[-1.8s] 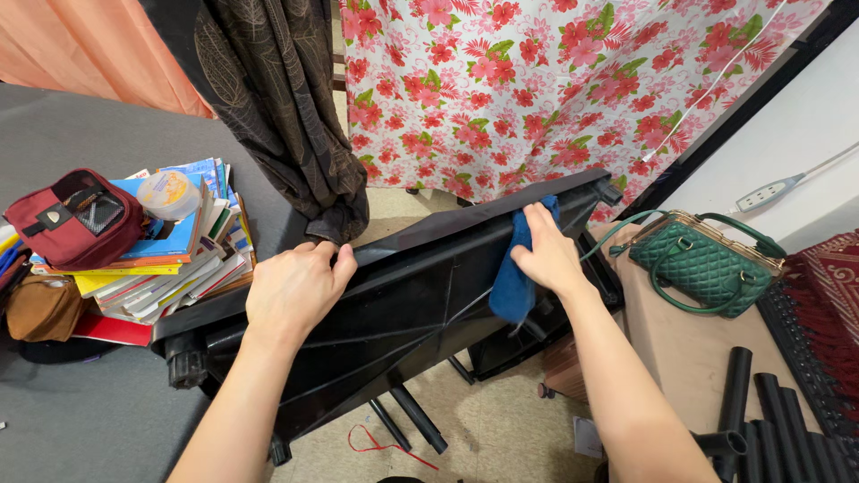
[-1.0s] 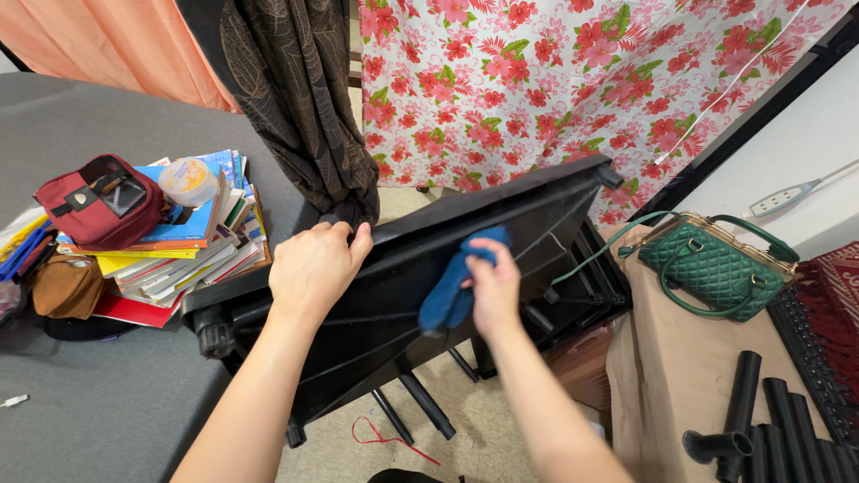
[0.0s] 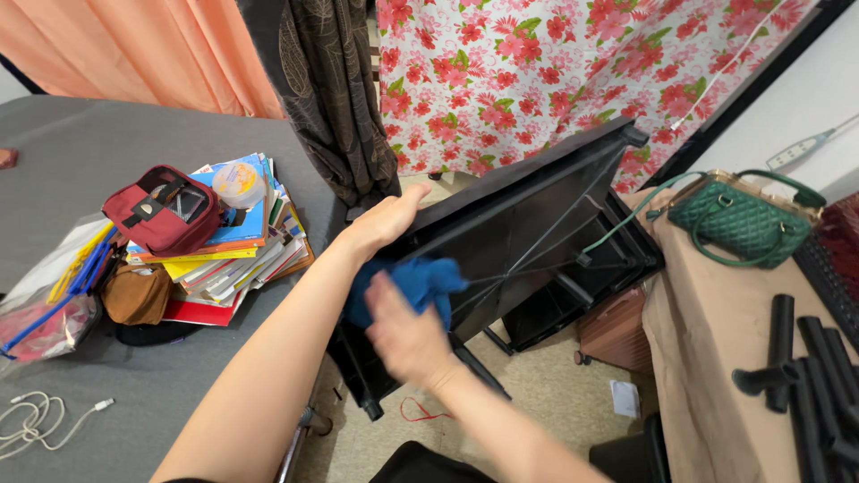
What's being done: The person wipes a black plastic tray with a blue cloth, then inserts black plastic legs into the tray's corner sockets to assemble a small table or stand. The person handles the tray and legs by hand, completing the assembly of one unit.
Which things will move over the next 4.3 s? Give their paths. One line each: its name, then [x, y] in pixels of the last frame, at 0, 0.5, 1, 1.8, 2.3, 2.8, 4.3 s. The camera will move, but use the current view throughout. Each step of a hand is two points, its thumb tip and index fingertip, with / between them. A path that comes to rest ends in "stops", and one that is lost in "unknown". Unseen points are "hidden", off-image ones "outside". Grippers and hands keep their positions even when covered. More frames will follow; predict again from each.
black plastic tray: [483, 258] [482, 257] [473, 259] [439, 251] [428, 250] stops
blue cloth: [413, 286] [444, 274] [546, 220] [518, 244] [584, 263] [629, 189] [594, 204]
left hand: [426, 187]/[416, 211] [435, 185]/[427, 205] [444, 205]/[431, 210] [423, 194]/[399, 196] [466, 182]/[431, 186] [470, 181]/[434, 191] [475, 187]/[437, 197]
right hand: [378, 327]/[375, 288] [401, 300]/[430, 256] [535, 218]/[562, 189] [503, 220]/[511, 186] [610, 199]/[613, 210] [607, 204]/[632, 180] [573, 220]/[589, 172]

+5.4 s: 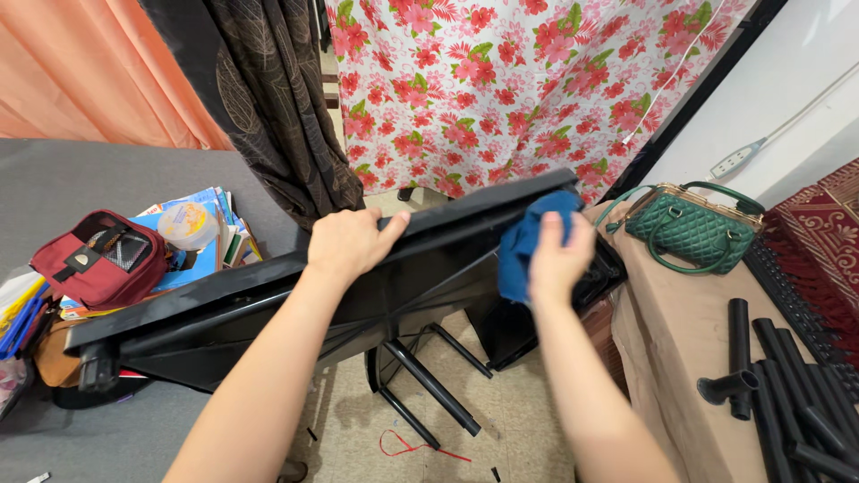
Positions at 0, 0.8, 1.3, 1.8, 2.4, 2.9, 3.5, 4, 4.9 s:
black plastic tray: [369, 288] [366, 292] [361, 295] [357, 290] [360, 293] [370, 288] [367, 293] [359, 292] [351, 284]
blue cloth: [528, 241] [536, 232] [500, 255] [429, 298] [554, 228] [567, 261] [576, 225] [496, 223] [429, 323]
left hand: [406, 217]/[373, 230] [410, 221]/[376, 235] [402, 218]/[370, 235] [401, 218]/[368, 236] [408, 222]/[373, 235] [417, 223]/[382, 234] [432, 248]/[374, 240] [426, 268]/[372, 244] [355, 193]/[325, 219]
right hand: [551, 214]/[569, 210] [540, 220]/[558, 216] [514, 227]/[527, 228] [444, 276]/[460, 273] [561, 199]/[580, 184] [593, 192]/[602, 197] [580, 177]/[591, 169] [444, 237]/[441, 213] [483, 283]/[476, 270]

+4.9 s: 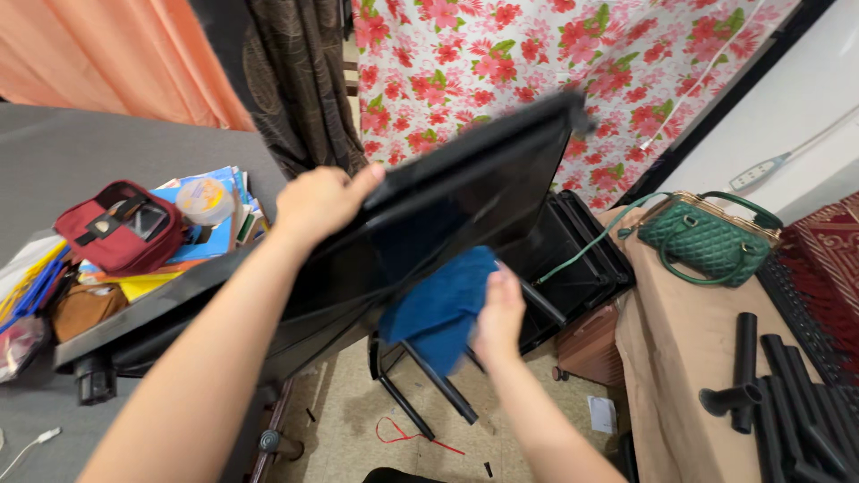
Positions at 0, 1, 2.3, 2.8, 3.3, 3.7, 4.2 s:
black plastic tray: [369, 262] [474, 184] [480, 239] [478, 243] [488, 240] [469, 244] [487, 280]
blue cloth: [440, 309] [494, 269] [432, 208] [569, 230] [585, 222] [544, 245] [510, 266]
left hand: [381, 172]/[349, 198] [363, 221]/[402, 233] [359, 249]/[402, 258] [340, 256]/[396, 262] [381, 250]/[377, 250] [304, 218]/[245, 209] [366, 271]/[351, 253]
right hand: [496, 273]/[490, 260] [439, 301]/[444, 289] [437, 224]/[447, 176] [591, 189]/[616, 168] [609, 173]/[607, 188] [564, 189]/[577, 182] [518, 215]/[538, 201]

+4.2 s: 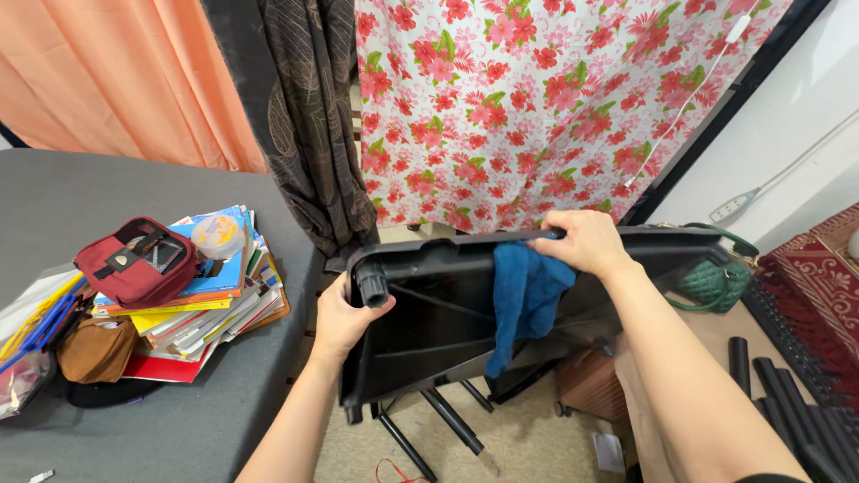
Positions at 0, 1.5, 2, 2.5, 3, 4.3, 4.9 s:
black plastic tray: [503, 309] [476, 376] [482, 372] [472, 386] [467, 390] [446, 336] [405, 342]
blue cloth: [523, 295] [479, 331] [434, 342] [453, 329] [410, 337] [579, 315] [510, 339]
left hand: [389, 299]/[374, 283] [393, 327]/[392, 345] [361, 325]/[392, 336] [374, 322]/[404, 340] [390, 324]/[415, 334] [316, 306]/[356, 296] [259, 361]/[303, 349]
right hand: [530, 247]/[548, 235] [481, 324]/[492, 308] [408, 369]/[413, 345] [488, 314]/[471, 298] [406, 311]/[417, 292] [605, 295]/[590, 289] [528, 324]/[521, 321]

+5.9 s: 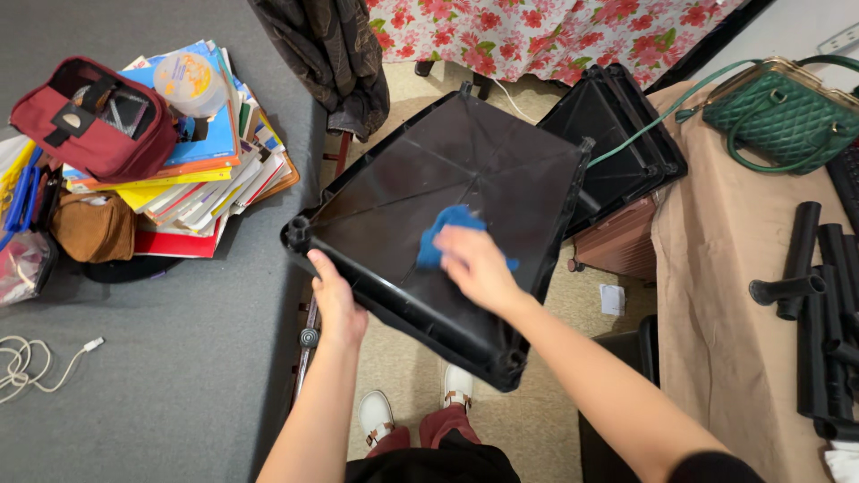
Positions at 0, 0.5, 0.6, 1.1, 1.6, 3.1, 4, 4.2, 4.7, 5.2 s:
black plastic tray: [443, 215] [448, 217] [447, 215] [456, 224] [457, 225] [455, 223] [460, 236] [468, 227] [448, 224] [450, 222]
blue cloth: [450, 232] [399, 261] [420, 274] [370, 251] [393, 267] [379, 281] [473, 216] [355, 181] [467, 261] [433, 229]
left hand: [310, 253]/[333, 254] [303, 253]/[340, 237] [305, 249]/[341, 236] [314, 244]/[352, 230] [316, 237]/[357, 226] [283, 227]/[373, 200] [295, 230]/[380, 200] [305, 236]/[387, 206] [306, 243]/[357, 226] [306, 250]/[335, 234]
right hand: [443, 261]/[435, 241] [412, 301]/[388, 291] [438, 317]/[421, 315] [384, 284]/[372, 271] [400, 282]/[388, 275] [384, 290]/[374, 273] [477, 205]/[464, 188] [375, 204]/[359, 181] [458, 267]/[442, 260] [461, 253]/[440, 240]

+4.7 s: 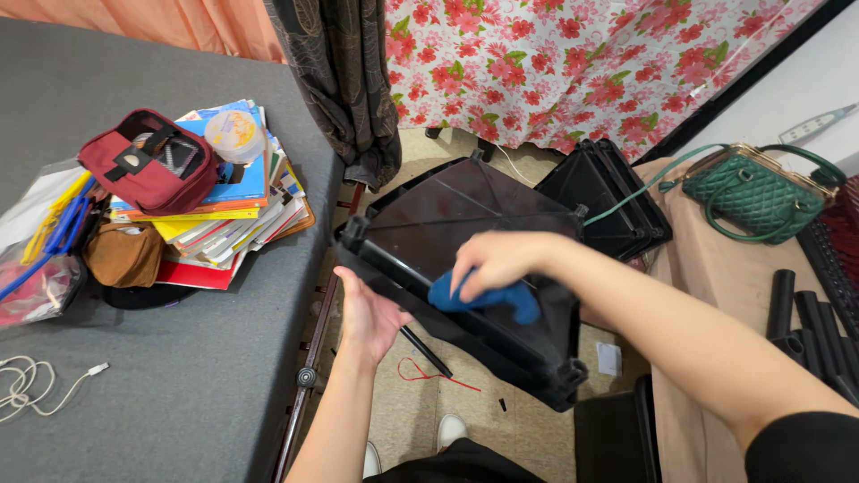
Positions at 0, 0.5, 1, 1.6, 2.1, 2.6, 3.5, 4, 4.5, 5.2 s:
blue cloth: [481, 295] [447, 267] [435, 291] [401, 251] [495, 229] [465, 208] [426, 253] [494, 238] [420, 242] [519, 281]
left hand: [336, 269]/[380, 259] [331, 277]/[356, 266] [322, 261]/[338, 257] [322, 270]/[344, 264] [325, 275]/[339, 271] [325, 283]/[341, 276] [331, 279]/[349, 270] [327, 280]/[341, 275] [328, 272]/[345, 263] [324, 222]/[359, 215]
right hand: [473, 300]/[458, 294] [471, 291]/[453, 278] [440, 326]/[425, 316] [394, 274]/[385, 264] [486, 245]/[484, 247] [459, 209]/[462, 209] [421, 238]/[419, 237] [497, 245]/[488, 241] [383, 285]/[366, 266] [518, 252]/[516, 268]

